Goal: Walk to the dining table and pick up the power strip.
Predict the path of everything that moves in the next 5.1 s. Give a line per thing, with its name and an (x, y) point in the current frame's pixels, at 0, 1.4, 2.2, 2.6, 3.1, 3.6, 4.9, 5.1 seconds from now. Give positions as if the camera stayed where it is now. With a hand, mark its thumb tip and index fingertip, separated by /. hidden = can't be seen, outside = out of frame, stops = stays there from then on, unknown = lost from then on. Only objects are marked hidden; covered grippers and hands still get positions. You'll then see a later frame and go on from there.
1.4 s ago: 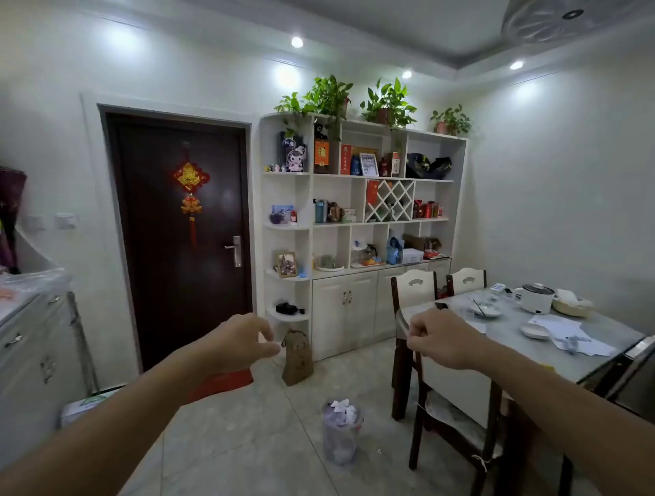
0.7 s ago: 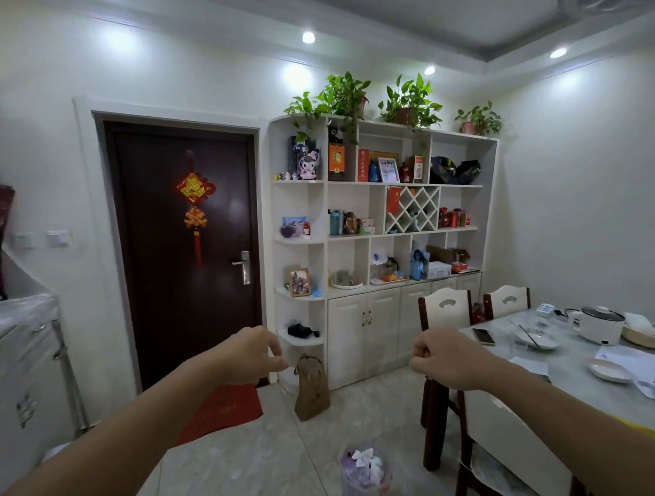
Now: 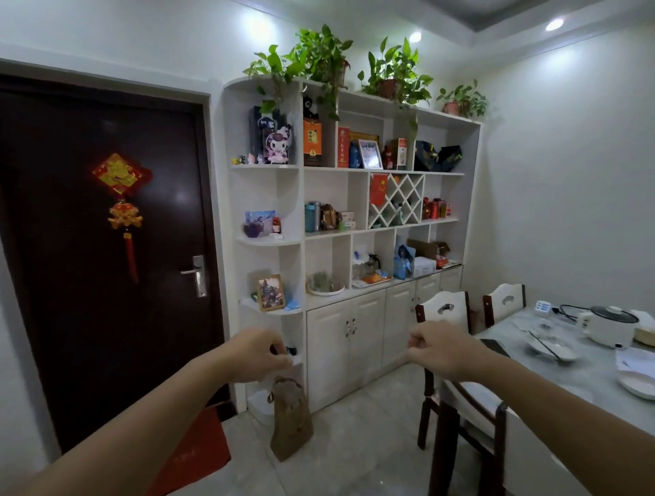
left hand: (294, 358)/(289, 361) (332, 254)/(330, 254) (396, 248)/(394, 247) (424, 248)/(424, 250) (453, 248)/(454, 249) (497, 259)/(498, 262) (539, 294)/(551, 299) (536, 297)/(545, 301)
right hand: (403, 352)/(407, 355) (357, 260)/(359, 261) (415, 253)/(417, 256) (439, 253)/(442, 255) (462, 251)/(464, 253) (500, 263)/(502, 265) (540, 304)/(554, 309) (537, 311)/(551, 317)

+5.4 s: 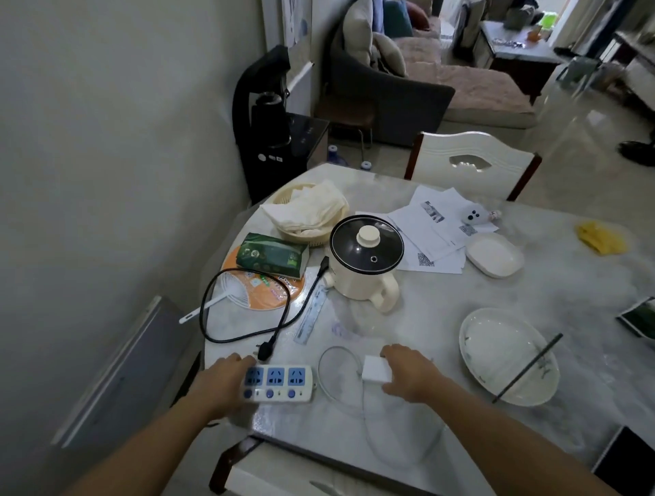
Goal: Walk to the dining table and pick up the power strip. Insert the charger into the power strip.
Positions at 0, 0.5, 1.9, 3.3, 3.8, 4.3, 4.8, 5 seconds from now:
white power strip with blue sockets: (267, 382) (287, 383) (290, 385) (291, 385) (291, 386) (288, 383) (283, 383) (283, 383)
white charger plug: (377, 369) (338, 355) (303, 367) (288, 375) (285, 376) (292, 374) (298, 371) (298, 371)
white charging cable: (363, 411) (376, 413) (347, 415) (316, 418) (314, 355) outside stops
left hand: (252, 396)/(255, 364) (267, 396)/(272, 371) (261, 393)/(265, 375) (262, 391)/(266, 375) (260, 392)/(263, 375) (275, 383)/(272, 363) (390, 365)/(389, 357) (460, 393)/(454, 383)
right hand: (382, 385)/(384, 357) (337, 373)/(341, 344) (304, 378)/(304, 344) (292, 385)/(291, 366) (287, 385)/(289, 364) (282, 391)/(277, 333) (557, 423)/(579, 434) (615, 466)/outside

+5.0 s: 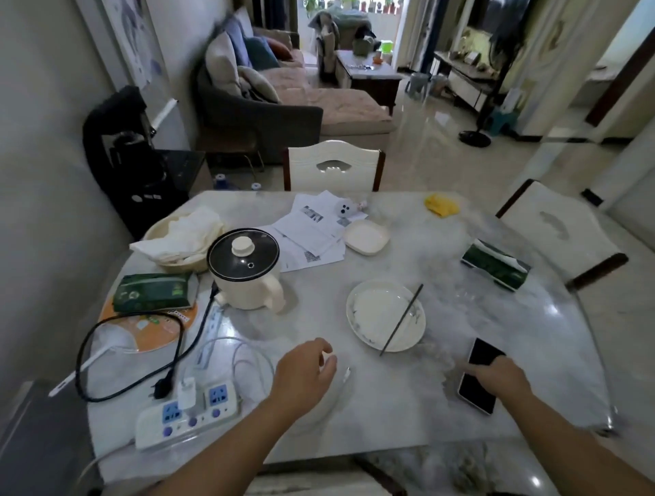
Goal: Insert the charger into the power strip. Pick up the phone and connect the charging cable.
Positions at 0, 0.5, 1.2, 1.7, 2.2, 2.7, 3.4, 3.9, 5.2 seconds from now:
white charging cable: (264, 373) (313, 376) (344, 388) (292, 400) (284, 397) (299, 379) (304, 383) (301, 386) (294, 407)
black smartphone: (481, 375) (483, 370) (442, 335) (350, 325) (340, 325) (339, 327) (337, 330) (341, 329) (325, 340)
left hand: (333, 353)/(330, 348) (341, 373)/(338, 378) (349, 384)/(345, 372) (329, 386)/(328, 385) (326, 381)/(328, 373) (326, 386)/(327, 380) (319, 382)/(326, 386) (318, 376)/(322, 377) (313, 391)/(319, 394)
right hand: (461, 367)/(486, 383) (447, 373)/(485, 393) (448, 337)/(446, 347) (352, 329)/(346, 326) (342, 329)/(335, 325) (341, 331)/(335, 329) (339, 336)/(334, 333) (342, 333)/(338, 329) (327, 347)/(321, 340)

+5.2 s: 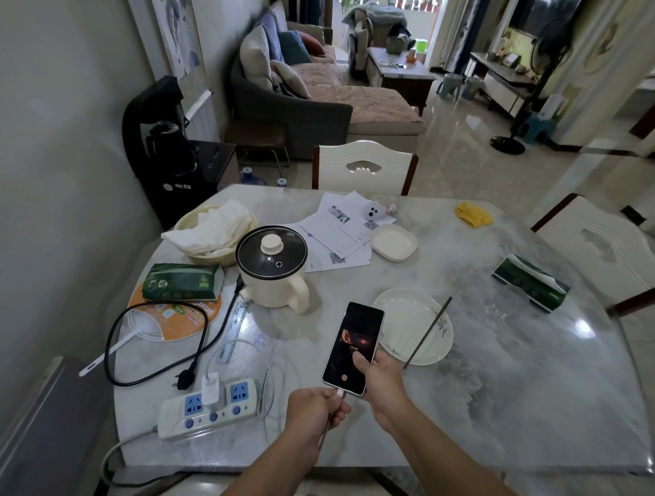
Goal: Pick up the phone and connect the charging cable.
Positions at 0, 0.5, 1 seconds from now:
white charging cable: (329, 421) (326, 468) (326, 468)
black smartphone: (353, 348) (343, 370) (349, 377)
left hand: (338, 400)/(344, 404) (328, 410)/(330, 420) (309, 362)/(315, 359)
right hand: (355, 355)/(349, 347) (345, 377)/(344, 377) (354, 377)/(370, 381)

